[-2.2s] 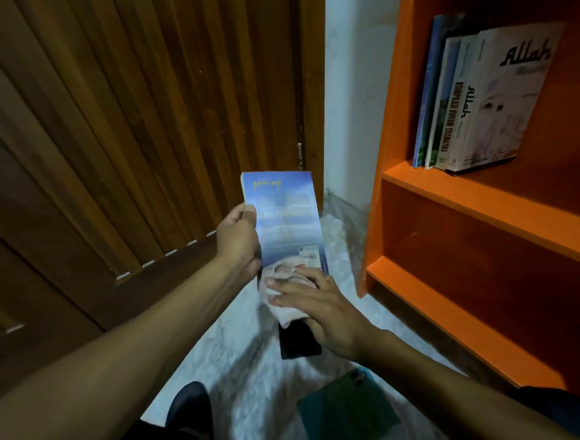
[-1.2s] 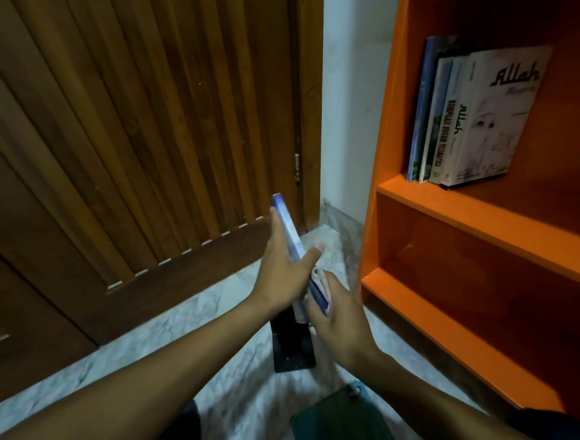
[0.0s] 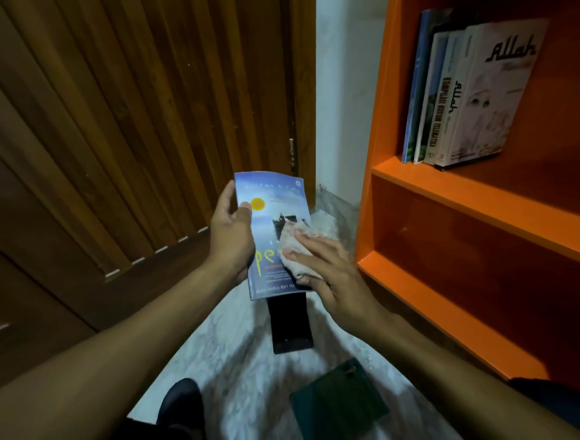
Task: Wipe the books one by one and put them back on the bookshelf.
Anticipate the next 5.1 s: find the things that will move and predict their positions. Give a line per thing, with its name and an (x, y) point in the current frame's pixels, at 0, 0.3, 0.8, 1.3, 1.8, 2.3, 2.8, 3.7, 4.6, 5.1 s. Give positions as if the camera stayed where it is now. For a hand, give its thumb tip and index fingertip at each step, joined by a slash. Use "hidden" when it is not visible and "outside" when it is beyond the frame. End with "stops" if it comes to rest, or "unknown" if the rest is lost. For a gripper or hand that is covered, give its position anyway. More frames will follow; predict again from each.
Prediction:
blue paperback book with yellow sun: (272, 233) (249, 224) (294, 277) (266, 236) (261, 227) (319, 200) (384, 120) (508, 101) (494, 122) (494, 122)
white cloth with pink stripes: (295, 247) (285, 283) (304, 204) (263, 271) (290, 306) (331, 281) (412, 197) (576, 135) (385, 244) (353, 273)
left hand: (247, 204)/(241, 183) (215, 196)/(206, 174) (282, 231)/(288, 203) (235, 209)/(232, 190) (226, 195)/(231, 178) (276, 219)/(285, 206) (347, 156)/(346, 153) (466, 143)/(457, 131) (328, 251)/(328, 248) (323, 391)/(316, 374)
right hand: (299, 272)/(286, 250) (296, 281)/(274, 284) (307, 210)/(300, 191) (282, 288)/(248, 273) (290, 273)/(300, 255) (327, 246)/(326, 241) (420, 164)/(424, 158) outside (385, 240)/(385, 230) (352, 264)/(357, 251)

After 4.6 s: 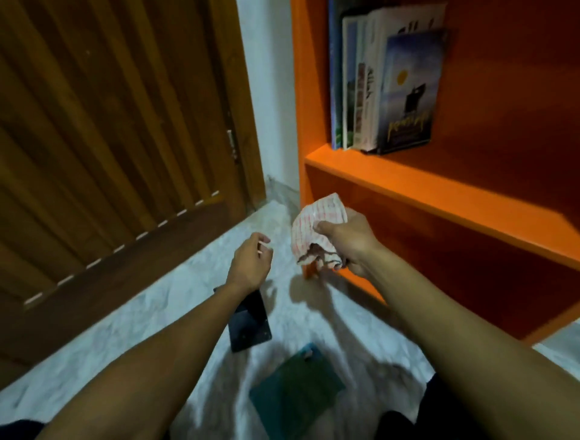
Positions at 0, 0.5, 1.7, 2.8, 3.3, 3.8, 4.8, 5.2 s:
teal green paperback book: (296, 392) (295, 387) (231, 242) (163, 261) (95, 236) (28, 273) (80, 240) (122, 272)
white cloth with pink stripes: (318, 232) (294, 263) (309, 252) (281, 199) (233, 281) (290, 209) (252, 307) (273, 309)
left hand: (268, 245)/(268, 242) (281, 380)/(275, 364) (229, 247)/(238, 238) (233, 216)/(246, 215) (165, 197)/(178, 196) (193, 216)/(206, 221) (148, 203)/(162, 197) (198, 224)/(187, 212)
right hand: (317, 229)/(317, 219) (292, 255)/(297, 241) (310, 243)/(302, 242) (281, 215)/(278, 187) (245, 303)/(228, 286) (303, 189)/(287, 191) (272, 273)/(255, 284) (257, 269)/(250, 261)

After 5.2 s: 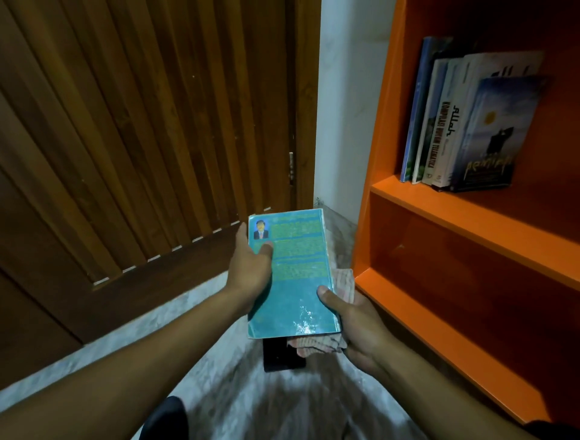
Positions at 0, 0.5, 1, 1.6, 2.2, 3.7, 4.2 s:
teal green paperback book: (292, 272) (301, 258) (301, 270) (312, 275) (252, 243) (284, 256) (353, 212)
white cloth with pink stripes: (332, 334) (324, 291) (348, 266) (340, 233) (300, 315) (316, 320) (391, 271)
left hand: (268, 237)/(257, 225) (323, 251)/(275, 212) (280, 239)/(267, 204) (295, 231)/(291, 199) (224, 209)/(216, 185) (257, 213)/(254, 187) (320, 210)/(324, 204)
right hand: (319, 290)/(312, 281) (311, 297)/(310, 276) (359, 249)/(347, 244) (335, 256)/(329, 227) (308, 290)/(291, 302) (310, 270)/(308, 263) (383, 219)/(379, 223)

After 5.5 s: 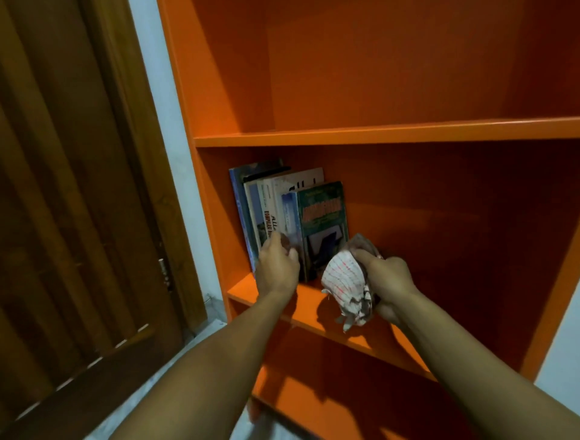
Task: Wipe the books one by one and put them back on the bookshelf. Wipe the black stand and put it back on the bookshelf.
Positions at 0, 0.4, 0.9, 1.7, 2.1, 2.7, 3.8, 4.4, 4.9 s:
teal green paperback book: (322, 230) (244, 289) stops
black L-shaped metal book stand: outside outside outside outside outside (82, 428) outside outside outside
white cloth with pink stripes: (349, 284) (242, 344) (170, 423) (208, 389) (172, 359) (87, 432) (118, 405) (117, 399) (143, 405)
left hand: (290, 249)/(286, 244) (184, 357)/(184, 345) outside (104, 390)/(108, 396) (93, 397)/(111, 390) (60, 389)/(74, 385) (61, 386)/(63, 397) (78, 395)/(83, 403) (37, 399)/(45, 403)
right hand: (351, 253)/(351, 262) (240, 321)/(243, 319) (188, 395)/(177, 401) (218, 377)/(213, 372) (150, 365)/(167, 335) outside/(66, 432) outside/(98, 395) (128, 436)/(113, 380) (165, 409)/(142, 362)

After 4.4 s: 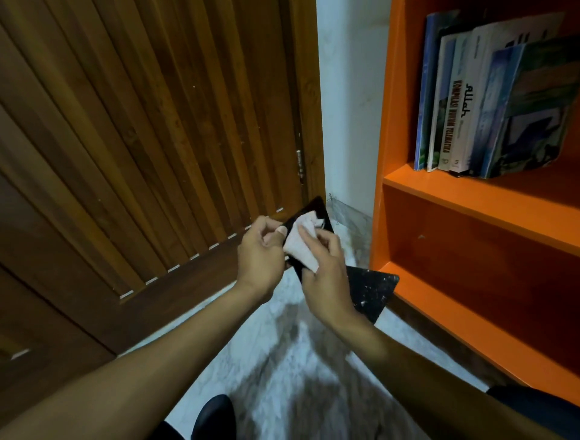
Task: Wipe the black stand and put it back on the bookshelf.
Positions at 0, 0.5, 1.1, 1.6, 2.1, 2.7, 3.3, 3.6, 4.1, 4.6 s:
black L-shaped metal book stand: (355, 281) (294, 263) (310, 255) (293, 269) (317, 260) (280, 269) (301, 253) (289, 257) (282, 264) (283, 255)
white cloth with pink stripes: (304, 239) (325, 248) (282, 301) (334, 254) (305, 299) (328, 293) (297, 313) (278, 361) (321, 285) (308, 350)
left hand: (280, 227)/(284, 234) (253, 222)/(258, 227) (264, 218)/(270, 221) (255, 225)/(260, 227) (276, 219)/(281, 222) (253, 226)/(258, 230) (262, 214)/(267, 214) (245, 216)/(251, 218) (251, 218)/(256, 221) (247, 211)/(253, 213)
right hand: (311, 268)/(301, 224) (339, 257)/(326, 214) (285, 291)/(278, 274) (333, 256)/(334, 244) (292, 318)/(278, 296) (337, 277)/(324, 268) (303, 346)/(272, 323) (283, 363)/(262, 350) (329, 292)/(314, 270) (311, 339)/(295, 336)

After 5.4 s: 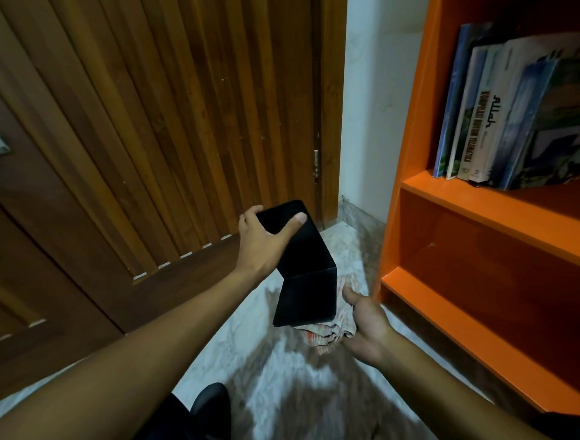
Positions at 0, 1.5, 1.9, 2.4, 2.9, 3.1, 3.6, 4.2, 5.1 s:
black L-shaped metal book stand: (304, 265) (316, 250) (333, 278) (322, 247) (289, 258) (299, 275) (289, 255) (287, 259) (330, 283)
white cloth with pink stripes: (330, 327) (358, 260) (354, 238) (311, 288) (320, 305) (346, 256) (316, 301) (335, 290) (348, 246)
left hand: (302, 215)/(264, 204) (294, 220)/(304, 209) (325, 229)/(342, 227) (287, 220)/(302, 221) (252, 214)/(265, 217) (270, 223)/(283, 227) (251, 215)/(264, 216) (255, 231)/(250, 211) (325, 260)/(330, 231)
right hand: (342, 289)/(323, 291) (368, 251)/(364, 239) (354, 241)/(360, 215) (332, 302)/(303, 274) (332, 306)/(311, 298) (360, 277)/(339, 242) (338, 310)/(307, 289) (337, 273)/(328, 270) (346, 258)/(336, 226)

